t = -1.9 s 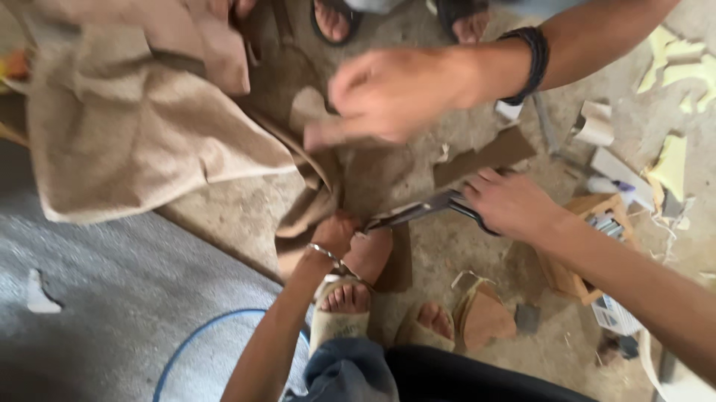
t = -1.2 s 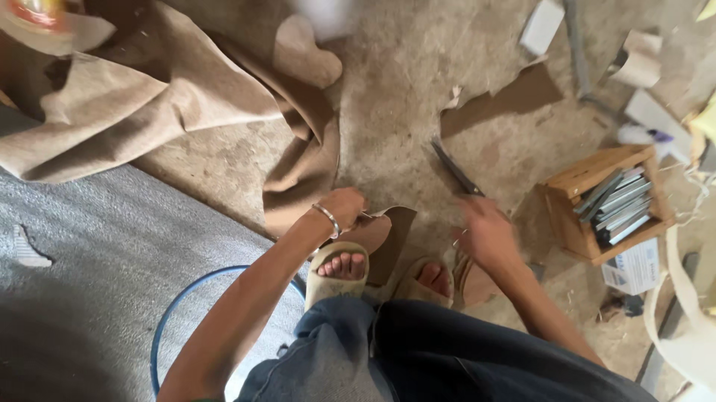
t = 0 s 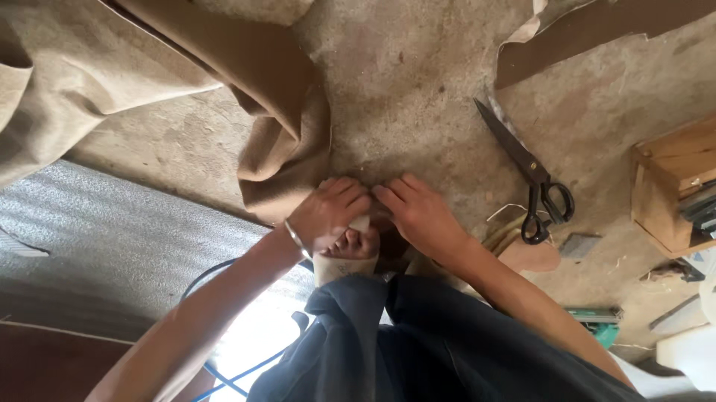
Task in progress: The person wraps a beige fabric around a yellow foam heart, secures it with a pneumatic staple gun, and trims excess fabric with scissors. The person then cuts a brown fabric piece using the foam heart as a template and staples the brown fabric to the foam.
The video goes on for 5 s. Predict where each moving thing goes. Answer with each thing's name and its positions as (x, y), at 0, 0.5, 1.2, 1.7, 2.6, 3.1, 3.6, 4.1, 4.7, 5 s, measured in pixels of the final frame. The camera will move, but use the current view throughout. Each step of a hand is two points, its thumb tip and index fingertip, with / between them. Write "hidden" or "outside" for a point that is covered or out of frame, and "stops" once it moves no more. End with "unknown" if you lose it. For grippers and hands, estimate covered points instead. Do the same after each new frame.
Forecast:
teal pneumatic staple gun: (596, 326) (596, 326) (596, 326) (596, 326) (566, 320) (648, 341) (402, 236) (373, 229) (482, 221) (562, 200)
beige fabric piece with heart-shaped core: (371, 218) (367, 210) (363, 205) (385, 212) (372, 209) (371, 214) (343, 208) (339, 204) (370, 214) (382, 203)
left hand: (357, 215)/(363, 205) (345, 225)/(345, 217) (342, 226)/(353, 204) (349, 210)/(354, 190) (354, 231)/(353, 215) (354, 225)/(355, 205) (348, 228)/(355, 206) (344, 231)/(352, 213) (335, 213)/(340, 204) (354, 195)/(352, 186)
right hand: (392, 212)/(380, 194) (378, 232)/(376, 223) (369, 231)/(367, 222) (400, 229)/(404, 217) (552, 304)/(575, 310) (630, 318)/(647, 313) (409, 255)/(413, 244) (383, 258)/(393, 244) (464, 258)/(483, 248) (540, 225)/(585, 198)

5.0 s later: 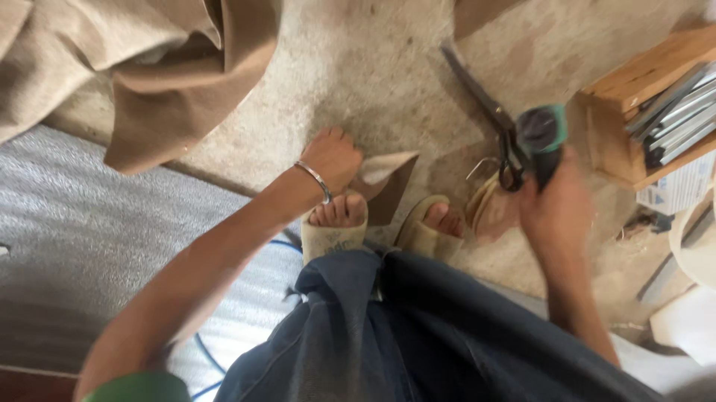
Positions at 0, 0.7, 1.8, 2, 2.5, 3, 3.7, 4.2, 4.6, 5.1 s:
teal pneumatic staple gun: (543, 145) (545, 165) (545, 165) (545, 165) (545, 165) (545, 165) (545, 165) (545, 165) (540, 151) (541, 146)
beige fabric piece with heart-shaped core: (378, 179) (477, 123) (452, 129) (467, 135) (443, 134) (433, 132) (429, 141) (418, 170) (400, 176) (419, 179)
left hand: (351, 172)/(348, 165) (445, 145)/(429, 108) (461, 153)/(450, 123) (423, 123)/(440, 108) (399, 77)/(406, 79) (408, 79)/(398, 104) (431, 105)/(418, 126) (418, 106)/(409, 110) (395, 118)/(384, 123) (427, 122)/(421, 118)
right hand: (528, 174)/(563, 142) (471, 148)/(438, 131) (438, 140)/(459, 97) (437, 138)/(481, 86) (430, 159)/(435, 128) (456, 147)/(435, 130) (439, 141)/(395, 140) (409, 149)/(379, 168) (488, 181)/(510, 161) (525, 177)/(552, 153)

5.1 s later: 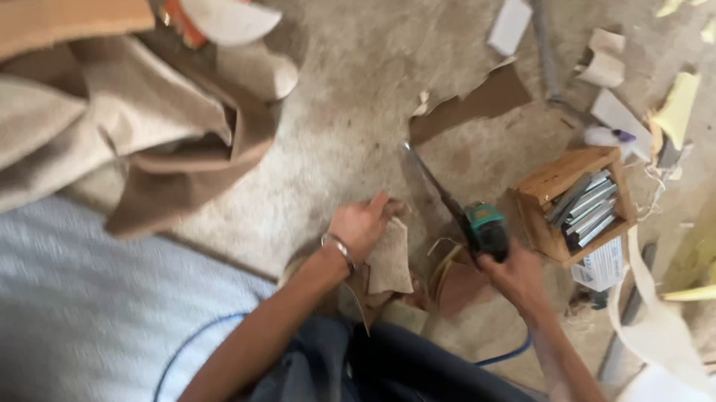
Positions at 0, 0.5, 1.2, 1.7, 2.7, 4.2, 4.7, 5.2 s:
teal pneumatic staple gun: (487, 232) (477, 302) (495, 227) (490, 237) (490, 237) (490, 237) (490, 237) (485, 233)
beige fabric piece with heart-shaped core: (386, 257) (388, 274) (355, 235) (375, 220) (413, 276) (323, 230) (327, 244) (358, 249)
left hand: (392, 210)/(387, 206) (407, 218)/(393, 212) (360, 186)/(374, 194) (346, 190)/(365, 206) (398, 314)/(384, 293) (323, 245)/(308, 223) (316, 244)/(308, 220) (349, 251)/(349, 222)
right hand: (478, 258)/(498, 238) (475, 318)/(479, 283) (481, 253)/(507, 221) (407, 225)/(409, 200) (444, 222)/(442, 238) (330, 221)/(327, 240) (361, 228)/(355, 227) (475, 261)/(496, 229)

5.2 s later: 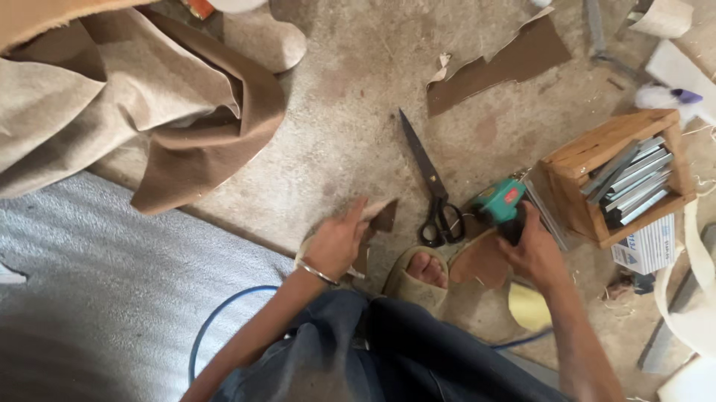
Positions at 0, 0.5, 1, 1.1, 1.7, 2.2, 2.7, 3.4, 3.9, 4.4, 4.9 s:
teal pneumatic staple gun: (512, 210) (426, 268) (412, 274) (420, 272) (490, 230) (490, 230) (490, 230) (490, 230) (490, 230) (483, 222) (516, 247)
beige fabric piece with heart-shaped core: (374, 226) (384, 234) (387, 237) (389, 234) (412, 210) (410, 195) (404, 208) (380, 160) (394, 154) (400, 160) (414, 187)
left hand: (365, 228)/(365, 198) (373, 242)/(369, 202) (368, 243)/(367, 200) (369, 244)/(366, 198) (411, 261)/(426, 233) (398, 182)/(377, 185) (367, 168)/(388, 181) (388, 201)/(363, 154) (389, 209)/(373, 166) (384, 191)/(381, 166) (407, 216)/(405, 194)
right hand: (501, 239)/(527, 206) (436, 305)/(441, 301) (426, 307)/(429, 281) (435, 302)/(440, 280) (435, 239)/(433, 227) (442, 231)/(435, 221) (434, 213)/(413, 197) (400, 205)/(395, 197) (394, 203)/(384, 205) (461, 248)/(501, 216) (500, 268)/(500, 247)

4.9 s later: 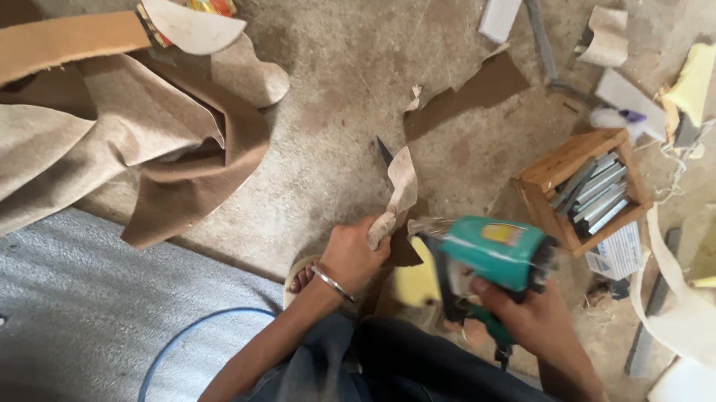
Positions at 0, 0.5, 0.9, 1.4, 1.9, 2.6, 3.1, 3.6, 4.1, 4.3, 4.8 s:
teal pneumatic staple gun: (490, 262) (435, 258) (453, 218) (452, 231) (452, 231) (452, 231) (452, 231) (459, 226) (420, 269) (419, 268) (480, 226)
beige fabric piece with heart-shaped core: (395, 210) (387, 207) (380, 210) (380, 216) (378, 215) (372, 214) (377, 226) (383, 219) (385, 217) (386, 218) (382, 226)
left hand: (390, 237)/(387, 217) (381, 242)/(378, 209) (386, 253)/(375, 211) (370, 252)/(382, 211) (369, 252)/(374, 215) (361, 224)/(355, 203) (372, 233)/(366, 219) (381, 244)/(367, 226) (372, 248)/(370, 226) (372, 249)/(370, 227) (358, 204)/(359, 193)
right hand: (479, 283)/(478, 263) (436, 286)/(435, 271) (444, 240)/(468, 215) (377, 249)/(376, 245) (368, 246)/(374, 241) (367, 233)/(360, 239) (393, 249)/(387, 250) (450, 257)/(470, 235) (425, 299)/(434, 295) (422, 298)/(433, 293) (466, 249)/(492, 220)

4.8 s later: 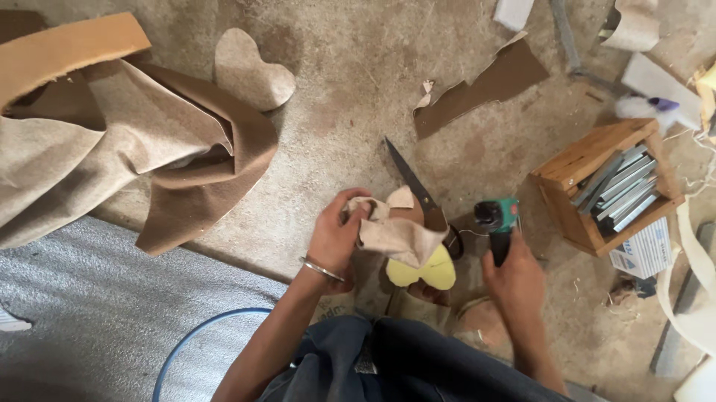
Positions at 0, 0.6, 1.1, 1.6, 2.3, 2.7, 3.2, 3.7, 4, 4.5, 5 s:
teal pneumatic staple gun: (498, 226) (488, 239) (488, 239) (488, 239) (486, 229) (461, 271) (437, 270) (428, 278) (427, 275) (413, 284) (414, 283)
beige fabric piece with heart-shaped core: (395, 229) (378, 247) (371, 245) (370, 216) (384, 229) (388, 230) (387, 233) (389, 232) stops
left hand: (370, 207)/(371, 195) (378, 214)/(374, 219) (378, 218)/(388, 234) (384, 237)/(369, 203) (387, 238)/(382, 216) (387, 246)/(386, 219) (385, 251)/(385, 220) (384, 255)/(386, 215) (378, 259)/(384, 214) (379, 254)/(384, 214) (371, 261)/(380, 216)
right hand: (483, 249)/(510, 219) (401, 234)/(394, 234) (389, 225)/(380, 225) (388, 205)/(381, 202) (470, 254)/(502, 227) (454, 302)/(454, 274) (442, 312)/(443, 305) (437, 317)/(441, 307) (435, 313)/(440, 306) (429, 323)/(433, 312) (428, 321)/(432, 305)

